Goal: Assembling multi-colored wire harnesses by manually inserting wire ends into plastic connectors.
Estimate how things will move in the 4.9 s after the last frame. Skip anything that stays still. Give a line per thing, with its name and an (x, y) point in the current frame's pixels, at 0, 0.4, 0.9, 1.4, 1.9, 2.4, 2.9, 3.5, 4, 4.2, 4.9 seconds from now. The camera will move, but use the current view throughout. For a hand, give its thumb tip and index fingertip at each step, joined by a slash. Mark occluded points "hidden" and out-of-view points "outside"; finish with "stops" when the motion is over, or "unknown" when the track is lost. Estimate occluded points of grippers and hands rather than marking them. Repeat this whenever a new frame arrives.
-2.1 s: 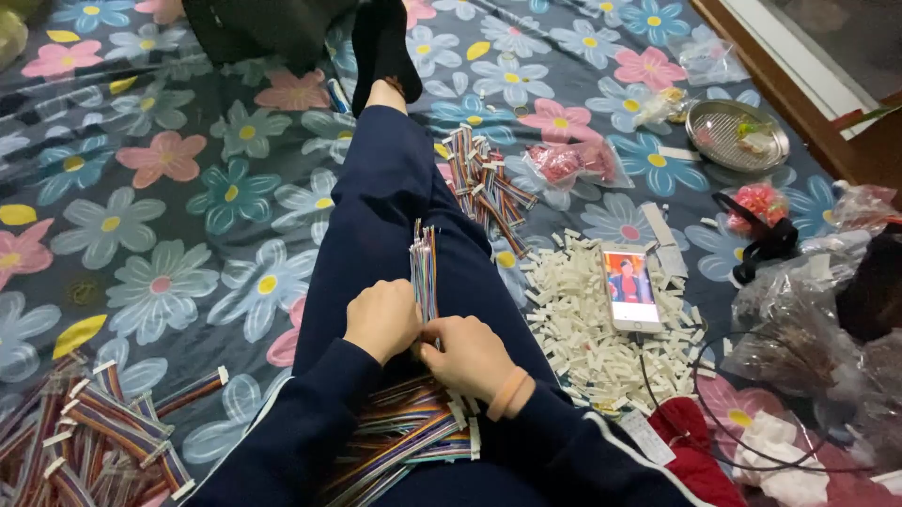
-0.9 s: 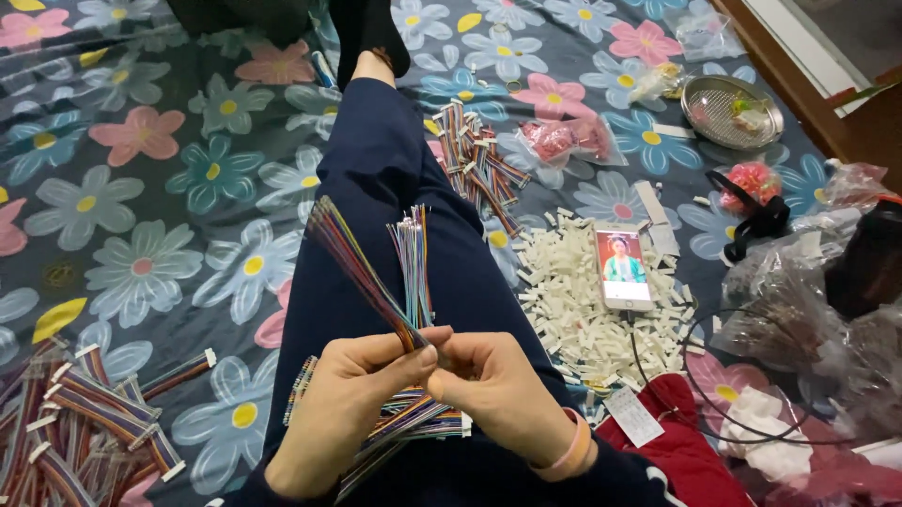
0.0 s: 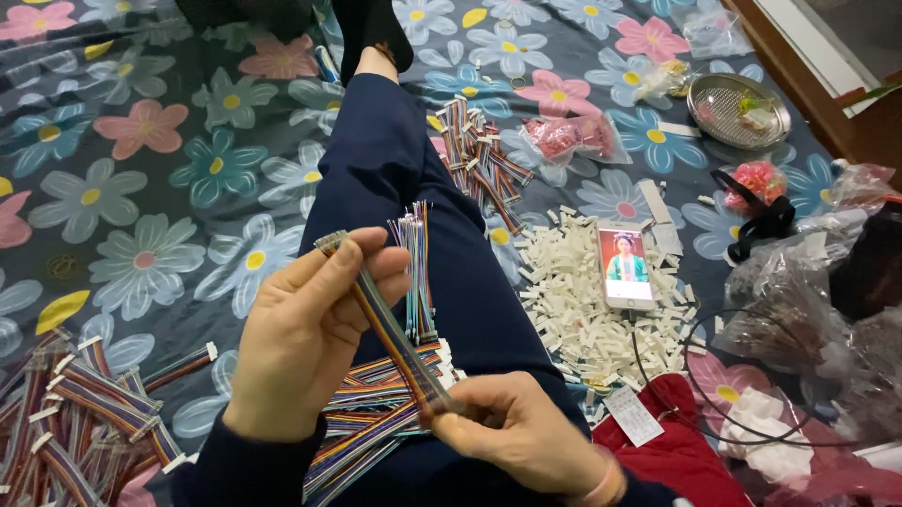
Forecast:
multi-colored wire bundle: (388, 327) (414, 425) (411, 428) (412, 431) (413, 386) (394, 440) (382, 456) (392, 437) (364, 458) (364, 460) (363, 466)
white plastic connector: hidden hidden hidden hidden hidden (462, 379) (455, 378) (454, 402) (459, 409) stops
left hand: (341, 252)/(378, 236) (456, 377)/(481, 381) (450, 368)/(470, 378) (460, 377)/(476, 393) (424, 360)/(439, 361) (420, 422)/(439, 426) (433, 421)/(449, 439) (443, 429)/(457, 444) (443, 426)/(446, 457) (443, 429)/(445, 460) (441, 428)/(439, 455)
right hand: (439, 429)/(423, 429) (483, 326)/(453, 360) (474, 333)/(457, 352) (477, 342)/(454, 356) (460, 326)/(436, 337) (470, 389)/(450, 345) (473, 390)/(447, 360) (462, 410)/(448, 407) (472, 408)/(444, 401) stops

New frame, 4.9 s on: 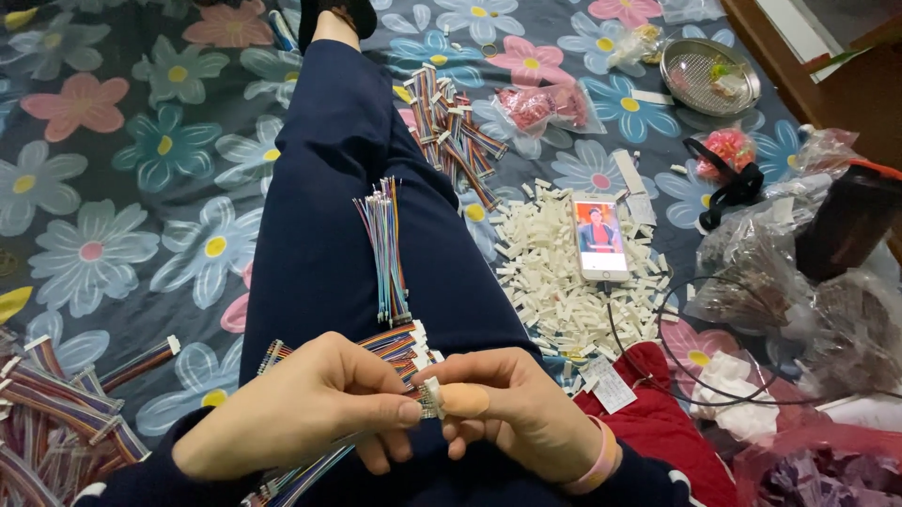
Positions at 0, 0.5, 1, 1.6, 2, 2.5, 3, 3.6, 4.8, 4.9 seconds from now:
multi-colored wire bundle: (333, 456) (329, 461) (331, 462) (337, 433) (337, 445) (339, 451) (347, 432) (340, 416) stops
left hand: (415, 412)/(414, 439) (410, 420)/(407, 445) (414, 424)/(414, 448) (401, 394)/(414, 420) (402, 397)/(396, 427) (404, 399)/(390, 436) (395, 401)/(378, 435) (402, 395)/(385, 422) (395, 382)/(383, 409) (398, 382)/(385, 401)
right hand: (448, 396)/(422, 384) (440, 396)/(418, 386) (434, 412)/(419, 401) (437, 402)/(423, 397) (436, 407)/(425, 401) (435, 405)/(421, 399) (428, 409)/(423, 400) (428, 397)/(420, 390) (435, 391)/(426, 382) (435, 391)/(426, 382)

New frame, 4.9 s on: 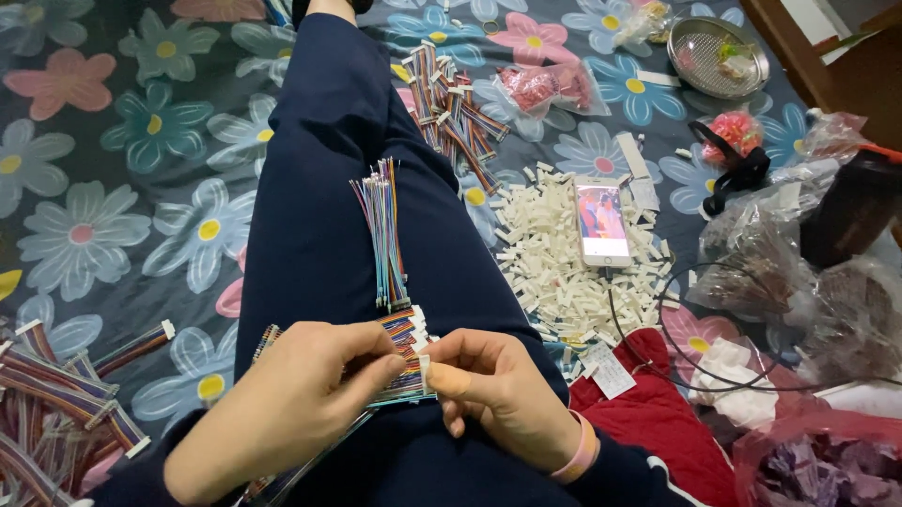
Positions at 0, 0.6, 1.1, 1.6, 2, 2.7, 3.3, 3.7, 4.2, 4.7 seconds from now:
multi-colored wire bundle: (338, 401) (348, 381) (363, 375) (354, 367) (354, 367) (354, 367) hidden hidden hidden hidden
multi-colored wire bundle: hidden hidden hidden (400, 235) (381, 240) (368, 223) (393, 207) (367, 205) (474, 235) (462, 182)
handful of white connectors: hidden hidden hidden (567, 294) (575, 306) (541, 322) (434, 341) (472, 332) (512, 324) hidden
left hand: (396, 366)/(383, 385) (377, 386)/(385, 376) (364, 372)/(371, 344) (352, 329)/(361, 314) (386, 284)/(363, 298) (383, 274)/(364, 273) (402, 291)/(411, 292) (420, 289)/(448, 290) (493, 306)/(506, 327) (482, 254)/(501, 268)
right hand: (434, 374)/(425, 365) (530, 321)/(521, 318) (575, 320)/(577, 309) (567, 301)/(567, 292) (589, 282)/(581, 286) (551, 284)/(539, 296) (422, 301)/(417, 332) (428, 317)/(422, 338) (508, 269)/(483, 263) (610, 257)/(602, 237)

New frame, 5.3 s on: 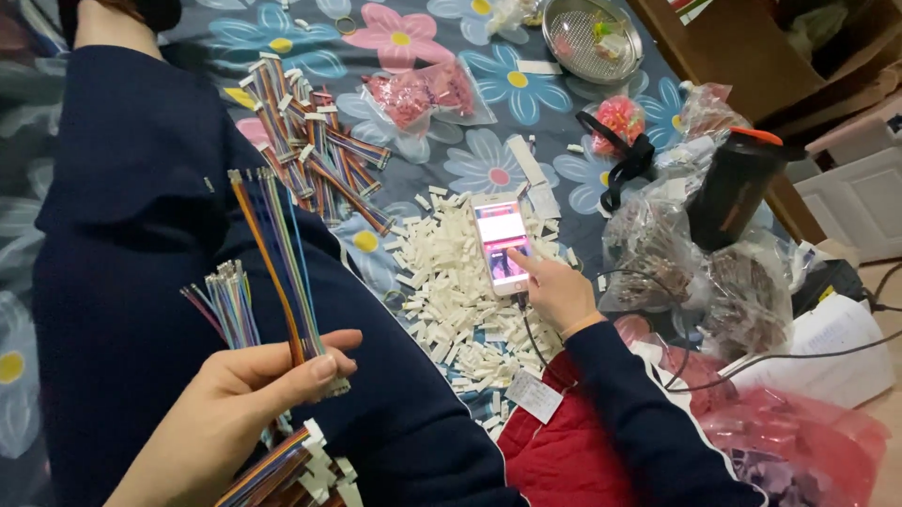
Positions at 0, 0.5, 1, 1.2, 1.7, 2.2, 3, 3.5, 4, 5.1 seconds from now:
multi-colored wire bundle: (286, 275) (296, 292) (306, 302) (305, 298) (313, 317) (285, 310) (168, 361) (119, 466) outside outside
handful of white connectors: hidden hidden hidden hidden hidden hidden (341, 451) hidden hidden (376, 437)
left hand: (325, 363)/(358, 377) (326, 381)/(355, 401) (332, 393)/(359, 410) (333, 392)/(361, 410) (328, 411)/(355, 422) (335, 407)/(362, 404) (227, 385)/(271, 395) (14, 379)/(82, 347) (249, 480)/(288, 469) (273, 481)/(301, 473)
right hand: (533, 279)/(513, 251) (537, 278)/(518, 253) (548, 286)/(538, 281) (530, 301)/(524, 296) (527, 282)/(513, 255) (377, 415)/(350, 393) (293, 477)/(290, 484) outside (264, 481)/(256, 478) (315, 464)/(300, 453)

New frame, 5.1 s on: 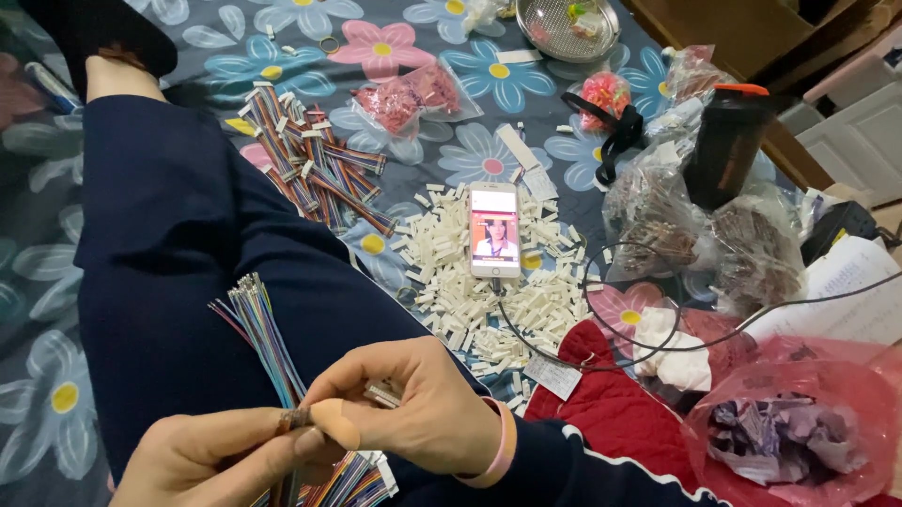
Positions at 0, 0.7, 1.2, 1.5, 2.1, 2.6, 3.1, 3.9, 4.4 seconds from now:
multi-colored wire bundle: (289, 479) (293, 484) (297, 448) (296, 443) (302, 436) (314, 428) (286, 441) (303, 464) (295, 451)
handful of white connectors: (383, 393) (367, 390) (386, 364) (377, 371) (358, 384) (343, 395) (390, 382) (393, 401) (396, 427)
white plastic connector: hidden hidden hidden hidden hidden hidden hidden (349, 377) (387, 377)
left hand: (302, 452)/(327, 445) (305, 440)/(336, 451) (324, 421)/(329, 391) (316, 409)/(326, 392) (315, 401)/(343, 395) (321, 414)/(335, 398) (307, 419)/(326, 405) (335, 453)/(359, 447) (320, 447)/(348, 432)
right hand: (331, 418)/(317, 412) (306, 411)/(296, 405) (325, 375)/(316, 376) (328, 367)/(307, 379) (341, 360)/(305, 376) (348, 369)/(325, 379) (378, 334)/(340, 323) (360, 380)/(337, 355) (341, 404)/(341, 411)

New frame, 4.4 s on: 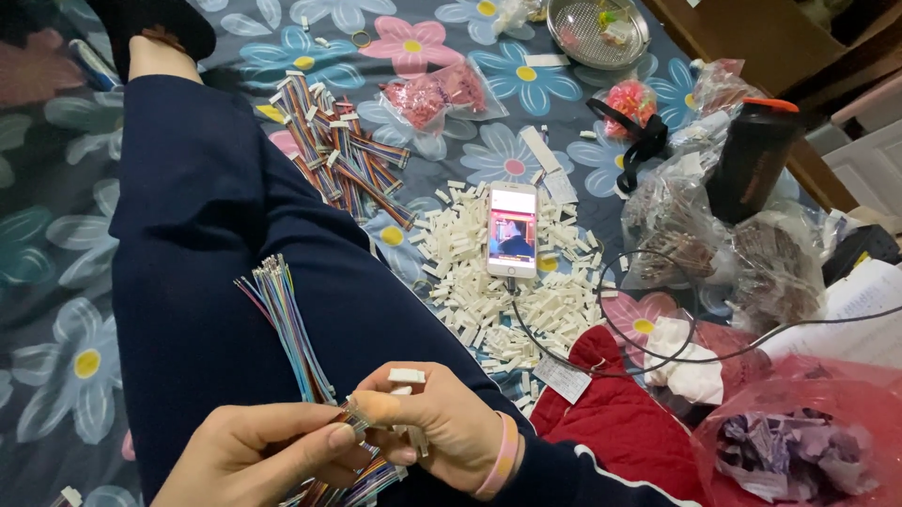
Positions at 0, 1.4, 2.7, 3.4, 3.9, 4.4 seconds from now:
multi-colored wire bundle: (313, 444) (315, 502) (281, 497) (289, 488) (302, 494) (303, 499)
handful of white connectors: (413, 427) (428, 421) (440, 421) (450, 420) (439, 422) (441, 428)
white plastic connector: (406, 376) (354, 409) (375, 415) (381, 401) (381, 394) (380, 412)
left hand: (336, 441)/(363, 429) (368, 460)/(387, 468) (346, 455)/(343, 484) (347, 437)/(355, 461) (358, 432)/(370, 457) (356, 441)/(369, 467)
right hand: (360, 400)/(359, 408) (373, 410)/(346, 408) (386, 407)/(371, 407) (397, 395)/(382, 390) (388, 389)/(380, 393) (390, 401)/(383, 411)

